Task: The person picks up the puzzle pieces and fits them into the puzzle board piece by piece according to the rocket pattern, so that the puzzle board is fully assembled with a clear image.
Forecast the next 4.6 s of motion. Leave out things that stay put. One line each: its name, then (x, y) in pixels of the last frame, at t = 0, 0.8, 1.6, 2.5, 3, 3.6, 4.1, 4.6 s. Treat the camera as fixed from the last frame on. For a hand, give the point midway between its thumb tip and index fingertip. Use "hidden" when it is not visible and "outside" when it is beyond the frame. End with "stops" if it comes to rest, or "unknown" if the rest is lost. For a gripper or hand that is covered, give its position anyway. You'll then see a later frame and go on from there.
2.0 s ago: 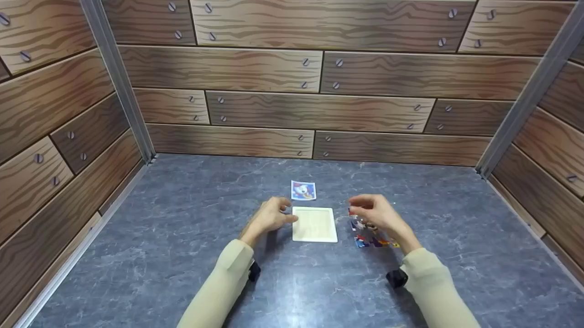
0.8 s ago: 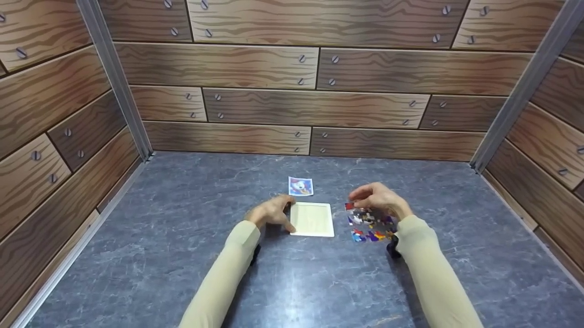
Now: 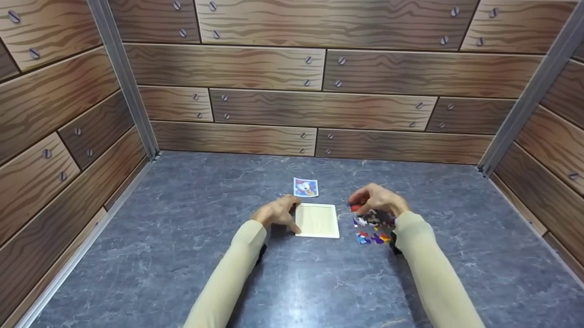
red and white puzzle piece: (355, 208) (353, 206) (349, 202) (324, 204) (315, 207) (306, 209) stops
right hand: (360, 212) (359, 211) (353, 206) (331, 206) (323, 208) (315, 210) (318, 212) (318, 217)

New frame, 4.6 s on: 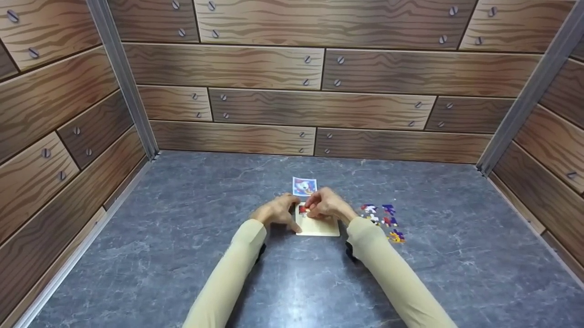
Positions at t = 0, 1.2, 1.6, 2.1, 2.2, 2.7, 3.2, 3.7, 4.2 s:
right hand: (317, 216) (322, 213) (335, 211) (356, 209) (358, 207) (372, 207) (374, 209) stops

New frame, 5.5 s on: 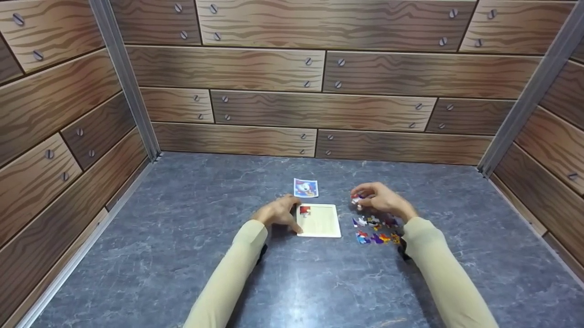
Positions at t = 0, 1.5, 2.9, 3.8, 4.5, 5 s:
white, red and purple puzzle piece: (358, 200) (321, 207) (317, 209) stops
right hand: (361, 203) (331, 212) (326, 212) (326, 216) (327, 216) (331, 211)

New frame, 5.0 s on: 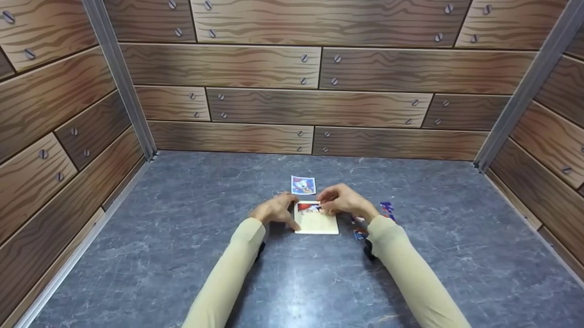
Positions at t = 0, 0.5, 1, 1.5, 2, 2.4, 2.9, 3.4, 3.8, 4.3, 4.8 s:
purple puzzle piece: (386, 206) (386, 206) (386, 206) (386, 206) (386, 206) (386, 206) (386, 205) (385, 204) (385, 201) (379, 197) (363, 197)
right hand: (328, 208) (340, 206) (357, 205) (373, 203) (386, 204) (390, 206) (389, 209) (388, 209) (389, 207) (383, 201) (368, 200)

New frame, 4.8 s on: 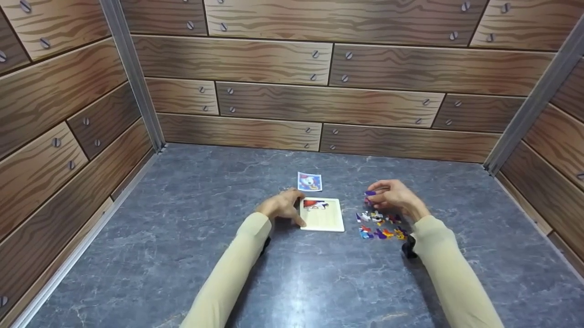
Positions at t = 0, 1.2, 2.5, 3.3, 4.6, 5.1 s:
purple puzzle piece: (370, 196) (340, 203) (330, 205) stops
right hand: (375, 199) (345, 204) (337, 205) (336, 210) (364, 217) (366, 220)

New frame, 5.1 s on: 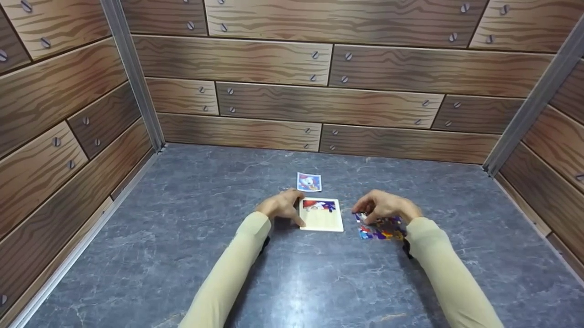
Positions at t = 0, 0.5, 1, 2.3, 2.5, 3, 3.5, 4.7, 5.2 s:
blue and white puzzle piece: (360, 217) (360, 214) (356, 212) (334, 212) (331, 211) (321, 211) (312, 212) stops
right hand: (366, 220) (366, 220) (361, 217) (342, 214) (339, 215) (329, 215) (321, 215) stops

